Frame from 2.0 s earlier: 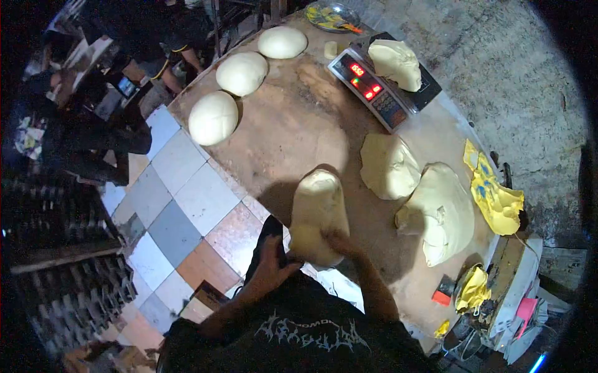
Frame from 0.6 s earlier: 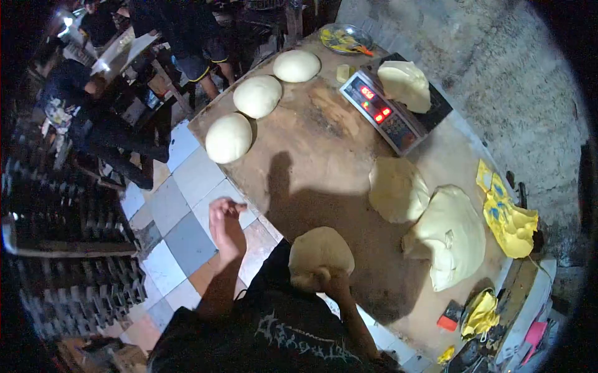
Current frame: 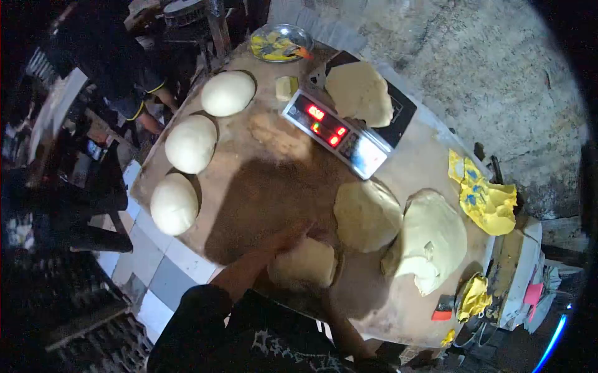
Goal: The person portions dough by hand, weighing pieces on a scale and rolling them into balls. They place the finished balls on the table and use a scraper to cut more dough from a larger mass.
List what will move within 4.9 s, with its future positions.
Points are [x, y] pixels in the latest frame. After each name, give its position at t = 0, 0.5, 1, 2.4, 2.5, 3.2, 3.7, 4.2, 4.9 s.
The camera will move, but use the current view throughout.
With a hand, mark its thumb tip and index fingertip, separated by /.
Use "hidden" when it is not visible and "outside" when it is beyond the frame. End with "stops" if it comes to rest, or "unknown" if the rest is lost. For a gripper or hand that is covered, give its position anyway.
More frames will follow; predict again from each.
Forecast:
pale dough portion: [304, 265] [287, 290] [289, 274] [308, 268] [292, 249] [282, 282] [277, 234] [279, 250] [260, 241]
left hand: [310, 220]/[319, 216] [79, 223]/[77, 188] [304, 285]/[305, 262] [298, 235]/[302, 223] [282, 211]/[296, 204] [296, 327]/[300, 306] [266, 192]/[258, 181] [255, 232]/[261, 234] [231, 172]/[243, 176]
right hand: [306, 280]/[327, 259] [284, 328]/[276, 316] [322, 308]/[330, 280] [304, 298]/[304, 281] [280, 256]/[275, 240] [292, 284]/[285, 277] [292, 234]/[303, 215] [290, 221]/[295, 220] [263, 204]/[265, 191]

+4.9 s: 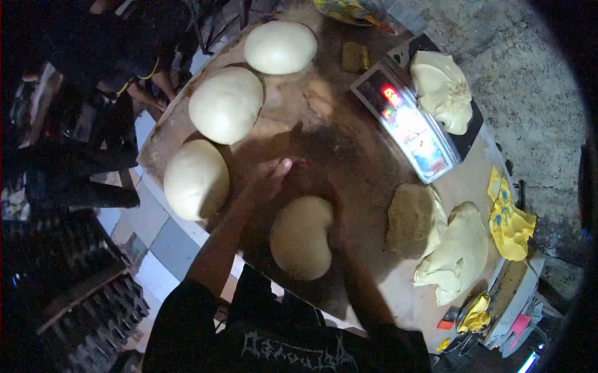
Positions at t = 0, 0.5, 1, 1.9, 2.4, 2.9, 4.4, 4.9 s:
pale dough portion: [302, 237] [321, 259] [318, 264] [314, 129] stops
pale dough portion: [416, 220] [416, 220] [416, 220] [382, 265] outside [367, 320] [388, 253] [390, 306]
left hand: [286, 154]/[298, 159] [326, 240]/[319, 230] [293, 243]/[302, 245] [351, 276]/[351, 259] outside [385, 337]/[394, 316] [404, 247]/[408, 230] [349, 235]/[387, 244]
right hand: [323, 201]/[323, 182] [358, 242]/[353, 240] [377, 278]/[342, 263] [364, 280]/[372, 255] outside [371, 338]/[397, 316] [402, 278]/[430, 266] [387, 340]/[388, 329]

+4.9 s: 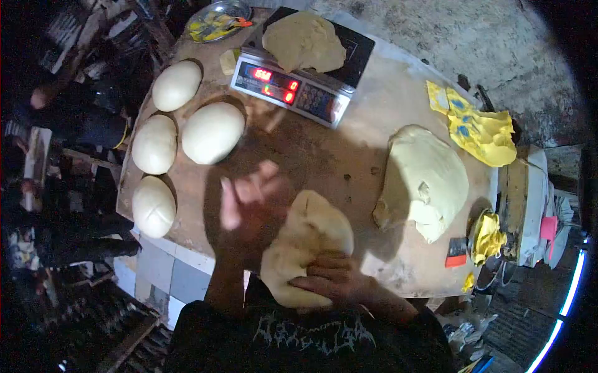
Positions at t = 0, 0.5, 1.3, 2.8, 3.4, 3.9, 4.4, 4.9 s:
pale dough portion: [306, 250] [312, 259] [297, 283] [236, 242] [317, 265] [246, 222] [296, 240] [278, 252]
left hand: [210, 191]/[246, 187] [335, 250]/[327, 230] [242, 220]/[259, 211] [203, 225]/[206, 217] [317, 246]/[318, 237] [219, 190]/[222, 185] [290, 216]/[295, 208] [257, 207]/[259, 194]
right hand: [309, 285]/[296, 270] [346, 255]/[333, 243] [287, 314]/[289, 304] [216, 211]/[215, 205] [338, 250]/[337, 235] [249, 197]/[248, 184] [300, 212]/[302, 205] [272, 219]/[276, 197]

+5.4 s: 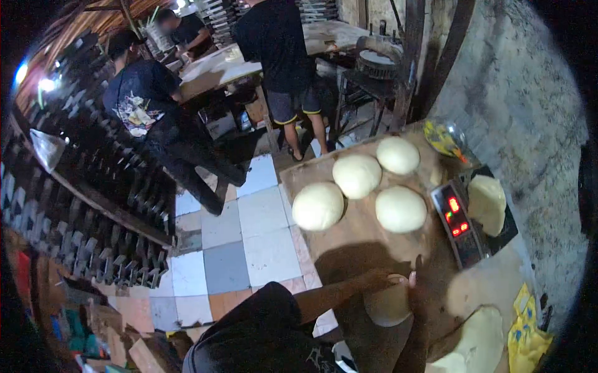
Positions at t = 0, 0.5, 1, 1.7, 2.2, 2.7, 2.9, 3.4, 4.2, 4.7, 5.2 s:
pale dough portion: [389, 301] [392, 335] [359, 251] stops
pale dough portion: [487, 203] [487, 203] [487, 203] [486, 203] [511, 315] [404, 370] [375, 351] [406, 350] [414, 329] [402, 324] [468, 291]
left hand: [400, 277]/[402, 273] [402, 309]/[403, 300] [356, 235]/[344, 231] [481, 170]/[482, 170] [483, 192]/[486, 185] [412, 281]/[414, 284] [344, 327]/[348, 323] [421, 338]/[427, 320] [397, 358]/[400, 347] [427, 290]/[421, 276] [477, 300]/[480, 273]
right hand: [409, 281]/[413, 275] [416, 350]/[408, 338] [378, 249]/[389, 244] [485, 183]/[493, 178] [544, 323]/[547, 314] [394, 371]/[399, 357] [350, 364]/[354, 353] [410, 354]/[425, 345] [403, 351]/[402, 350] [407, 372]/[427, 369] [471, 303]/[485, 288]

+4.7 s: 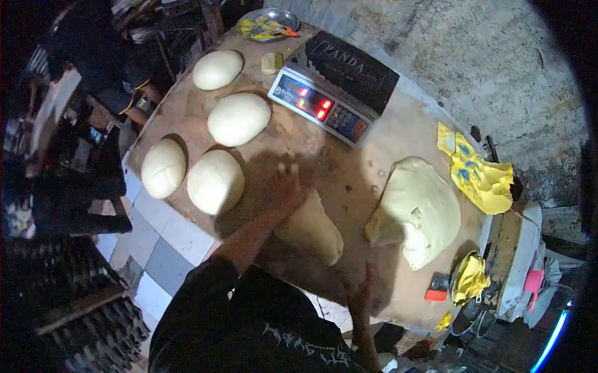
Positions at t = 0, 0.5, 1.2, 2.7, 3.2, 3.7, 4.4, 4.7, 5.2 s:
pale dough portion: [310, 227] [338, 164] [306, 251] [308, 227] [296, 265] [304, 235] [304, 260] [301, 246] [300, 211]
left hand: [310, 180]/[295, 170] [346, 176]/[336, 137] [321, 262]/[321, 239] [318, 184]/[321, 185] [213, 178]/[252, 161] [315, 208]/[314, 202] [219, 151]/[271, 171] [321, 263]/[319, 247] [307, 166]/[314, 181]
right hand: [348, 273]/[368, 261] [338, 183]/[358, 152] [336, 261]/[341, 249] [309, 245]/[347, 225] [280, 291]/[282, 280] [315, 243]/[335, 228] [294, 265]/[290, 260] [335, 232]/[320, 230] [301, 215]/[309, 200]

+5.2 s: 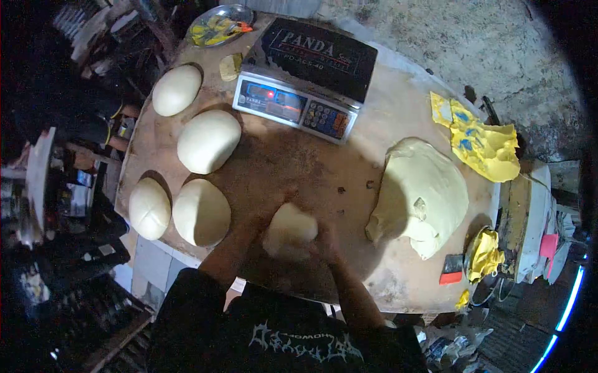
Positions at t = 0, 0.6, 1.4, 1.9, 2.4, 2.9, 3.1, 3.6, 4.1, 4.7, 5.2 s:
pale dough portion: [291, 232] [304, 268] [301, 188] [315, 273] [278, 216] [303, 238] [319, 275] [272, 224] [291, 252] [300, 258] [270, 175]
left hand: [289, 181]/[300, 196] [318, 343]/[325, 326] [279, 154]/[288, 157] [306, 253]/[308, 250] [273, 154]/[282, 160] [288, 220]/[287, 219] [318, 256]/[315, 251] [262, 164]/[269, 161] [290, 232]/[288, 229] [273, 237]/[287, 237] [249, 185]/[247, 178]
right hand: [290, 242]/[297, 221] [313, 250]/[300, 255] [319, 153]/[318, 145] [337, 277]/[337, 252] [289, 196]/[295, 182] [313, 222]/[315, 218] [336, 287]/[339, 265] [283, 191]/[287, 175] [305, 237]/[303, 233] [336, 259]/[325, 241] [371, 210]/[380, 198]

